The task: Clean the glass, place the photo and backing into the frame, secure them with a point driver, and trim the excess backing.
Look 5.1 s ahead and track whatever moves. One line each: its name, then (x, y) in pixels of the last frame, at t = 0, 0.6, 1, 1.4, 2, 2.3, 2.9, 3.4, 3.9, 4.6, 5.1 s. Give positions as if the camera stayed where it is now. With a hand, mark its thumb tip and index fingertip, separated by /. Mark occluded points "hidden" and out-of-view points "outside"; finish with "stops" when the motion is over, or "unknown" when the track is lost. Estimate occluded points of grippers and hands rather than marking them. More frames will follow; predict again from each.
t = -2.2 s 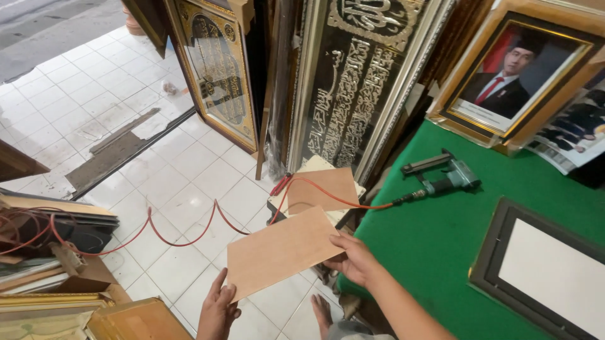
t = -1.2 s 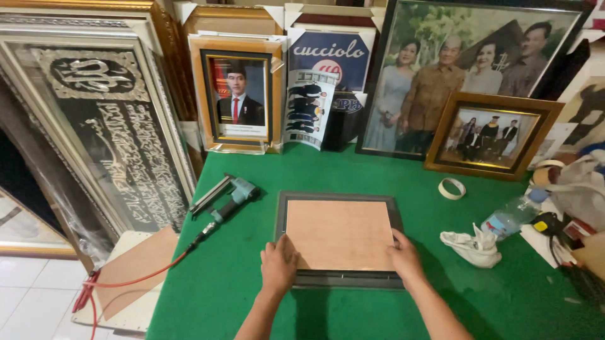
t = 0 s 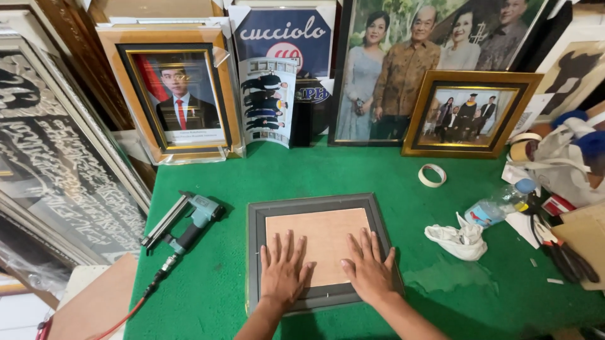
left hand: (312, 263)/(303, 236) (312, 261)/(301, 234) (267, 260)/(252, 241) (275, 269)/(257, 243) (337, 263)/(329, 235) (338, 262)/(329, 234) (351, 255)/(334, 224) (357, 255)/(339, 219) (358, 257)/(345, 220) (284, 263)/(265, 239) (267, 252)/(253, 238)
right hand: (344, 260)/(349, 235) (340, 259)/(346, 233) (370, 252)/(369, 237) (366, 258)/(362, 241) (362, 256)/(362, 242) (354, 240)/(356, 214) (377, 232)/(366, 220) (381, 257)/(371, 233) (377, 243)/(371, 229) (366, 229)/(371, 222) (368, 215)/(367, 218)

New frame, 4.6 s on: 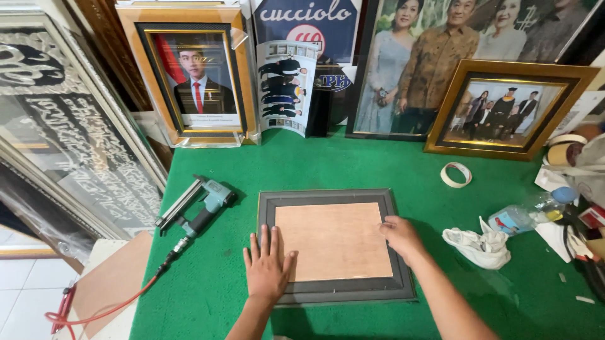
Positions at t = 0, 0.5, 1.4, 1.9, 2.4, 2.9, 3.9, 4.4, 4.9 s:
left hand: (292, 253)/(275, 228) (276, 241)/(263, 225) (275, 217)/(282, 207) (277, 250)/(268, 231) (280, 254)/(271, 231) (289, 253)/(302, 221) (337, 250)/(327, 222) (332, 250)/(327, 225) (295, 235)/(297, 234)
right hand: (380, 226)/(385, 218) (383, 212)/(382, 215) (375, 216)/(407, 197) (381, 228)/(391, 211) (369, 233)/(383, 217) (364, 234)/(375, 209) (387, 265)/(388, 226) (388, 268)/(388, 241) (417, 246)/(411, 273)

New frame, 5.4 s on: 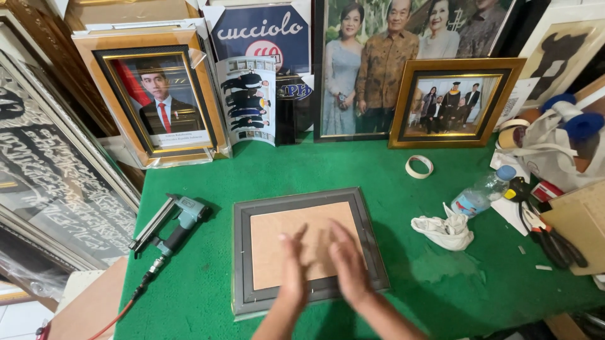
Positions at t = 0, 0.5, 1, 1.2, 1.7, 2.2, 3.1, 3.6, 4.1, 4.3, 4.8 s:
tan plywood backing board: (306, 244) (306, 244) (306, 244) (307, 244) (313, 241) (319, 235) stops
left hand: (281, 239)/(306, 224) (349, 241)/(358, 230) (342, 245)/(344, 234) (321, 265)/(308, 234) (338, 277)/(329, 244) (353, 274)/(348, 278) outside outside outside outside outside
right hand: (335, 246)/(332, 222) (370, 233)/(360, 216) (340, 243)/(341, 217) (364, 254)/(371, 233) (366, 262)/(369, 238) (392, 261)/(392, 253) outside outside outside outside outside

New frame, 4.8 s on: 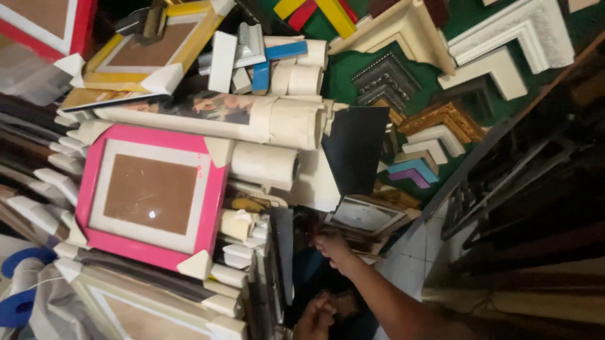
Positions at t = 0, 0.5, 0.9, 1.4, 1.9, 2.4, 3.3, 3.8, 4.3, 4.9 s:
red utility knife: hidden (372, 257) (373, 253) (389, 282) outside outside outside outside outside outside
long steel ruler: (449, 187) (449, 187) (445, 190) (437, 255) outside outside outside outside outside outside
left hand: (325, 307)/(327, 294) (373, 261)/(375, 264) (378, 263)/(376, 265) (389, 289)/(398, 291) outside outside outside outside outside outside
right hand: (314, 241)/(320, 246) (420, 251)/(410, 248) (452, 184)/(459, 193) (444, 258)/(455, 268) outside outside outside outside outside outside

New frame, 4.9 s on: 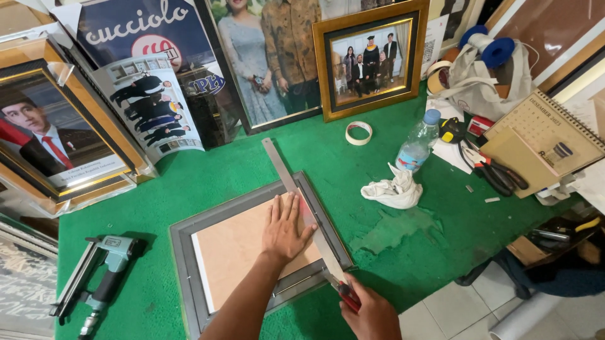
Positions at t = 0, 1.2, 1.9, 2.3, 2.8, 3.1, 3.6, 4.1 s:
red utility knife: (347, 295) (347, 298) (347, 299) (347, 299) (349, 298) (365, 269) (312, 197) (303, 197)
long steel ruler: (324, 247) (324, 250) (323, 249) (323, 248) (324, 250) (322, 250) (315, 239) (315, 238)
left hand: (316, 223)/(296, 196) (316, 224)/(296, 195) (316, 225)/(296, 195) (315, 225)/(295, 195) (320, 240)/(296, 194) (319, 245)/(295, 198) (316, 244)/(294, 207) (315, 243)/(295, 206)
right hand: (340, 305)/(345, 272) (340, 309)/(348, 280) (340, 308)/(347, 281) (340, 309)/(348, 280) (339, 308)/(346, 281) (352, 276)/(355, 275) (310, 200)/(314, 204) (304, 200)/(310, 202)

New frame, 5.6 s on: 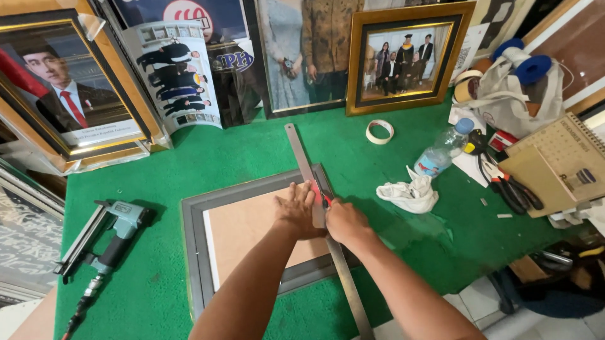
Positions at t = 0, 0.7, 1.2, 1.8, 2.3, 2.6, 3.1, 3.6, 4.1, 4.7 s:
red utility knife: (327, 201) (327, 193) (322, 194) (331, 214) (340, 240) (347, 258) (356, 274) (331, 193) (322, 191) (341, 243)
long steel ruler: (331, 236) (331, 237) (330, 235) (331, 241) (333, 248) (335, 251) (336, 255) (330, 240) (330, 238) (333, 249)
right hand: (330, 210)/(335, 213) (327, 198)/(330, 203) (324, 198)/(327, 202) (333, 222)/(337, 227) (345, 245)/(349, 250) (347, 268)/(354, 272) (357, 282)/(361, 293) (330, 198)/(333, 203) (323, 196)/(326, 200) (345, 249)/(348, 256)

